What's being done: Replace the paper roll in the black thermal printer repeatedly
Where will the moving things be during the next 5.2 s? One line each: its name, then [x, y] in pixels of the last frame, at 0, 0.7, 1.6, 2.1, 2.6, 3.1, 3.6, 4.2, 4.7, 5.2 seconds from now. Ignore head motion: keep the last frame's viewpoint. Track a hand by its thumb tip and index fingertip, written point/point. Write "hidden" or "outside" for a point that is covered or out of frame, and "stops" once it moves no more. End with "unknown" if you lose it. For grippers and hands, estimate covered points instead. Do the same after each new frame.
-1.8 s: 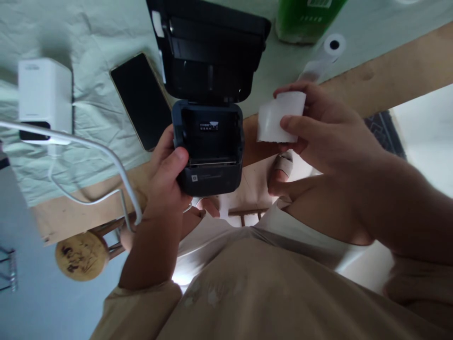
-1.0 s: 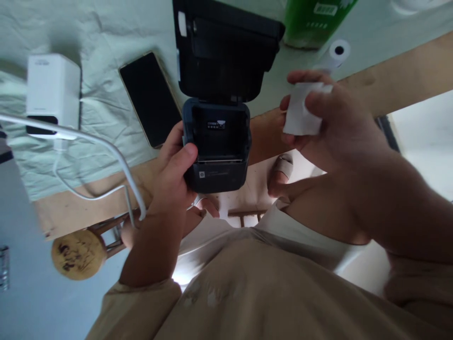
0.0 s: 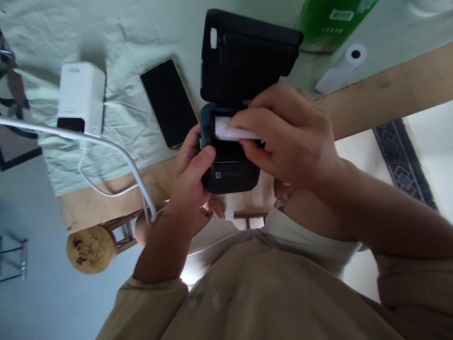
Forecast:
white paper roll with wide core: [234, 128] [235, 149] [239, 181] [239, 179] [239, 152] [235, 151] [329, 92] [289, 87] [288, 96] [288, 96]
left hand: [208, 140]/[217, 129] [229, 159]/[215, 128] [224, 158]/[221, 127] [193, 131]/[211, 126] [206, 137]/[216, 124] [214, 147]/[223, 134] [215, 140]/[221, 129] [218, 141]/[223, 127] stops
right hand: [239, 126]/[229, 129] [281, 136]/[284, 113] [247, 162]/[250, 117] [253, 165]/[252, 122] [280, 121]/[280, 125] [245, 147]/[241, 142] [311, 100]/[313, 86] [276, 116]/[284, 77] [321, 86]/[326, 51] [301, 113]/[303, 68]

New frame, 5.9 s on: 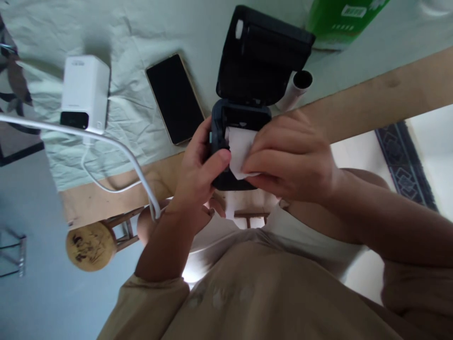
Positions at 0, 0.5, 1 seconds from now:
white paper roll with narrow core: [241, 149] [246, 167] [242, 172]
left hand: [231, 146]/[226, 125] [241, 162]/[225, 123] [229, 146]/[226, 122]

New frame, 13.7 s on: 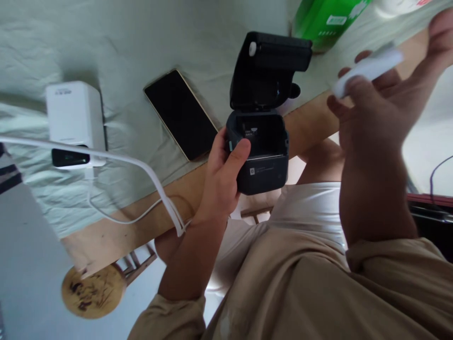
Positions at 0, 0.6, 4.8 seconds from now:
black thermal printer: [258, 148] [259, 149] [280, 143]
white paper roll with narrow core: [304, 107] [274, 129] [290, 173]

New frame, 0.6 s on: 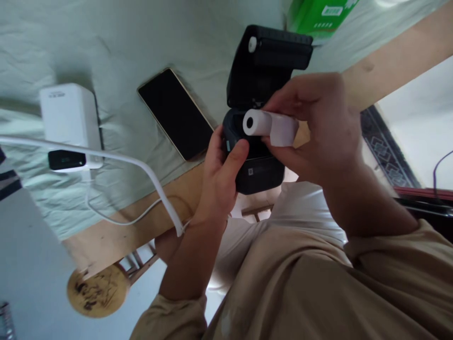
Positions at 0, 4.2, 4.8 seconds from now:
black thermal printer: [255, 146] [277, 140] [278, 138]
white paper roll with narrow core: [269, 126] [287, 170] [288, 169]
right hand: [266, 137]/[262, 106] [300, 132]/[284, 94] [302, 131]/[286, 92]

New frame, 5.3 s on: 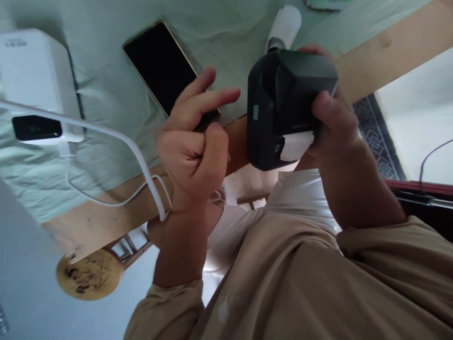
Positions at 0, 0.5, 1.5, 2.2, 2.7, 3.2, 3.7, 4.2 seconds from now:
black thermal printer: [287, 109] [288, 105] [265, 120] [264, 123] [247, 116] stops
white paper roll with wide core: [283, 30] [283, 30] [283, 30] [283, 30] [283, 30] [305, 46] [329, 62] [319, 124]
white paper roll with narrow core: [297, 145] [295, 144] [267, 126] [287, 123] [362, 13] [351, 14] stops
left hand: [221, 123]/[236, 166] [221, 108]/[244, 105] [238, 106]/[251, 102] [246, 104]/[252, 101] [209, 96]/[229, 99] [204, 98]/[226, 101] [207, 101]/[226, 104] [203, 98]/[237, 100]

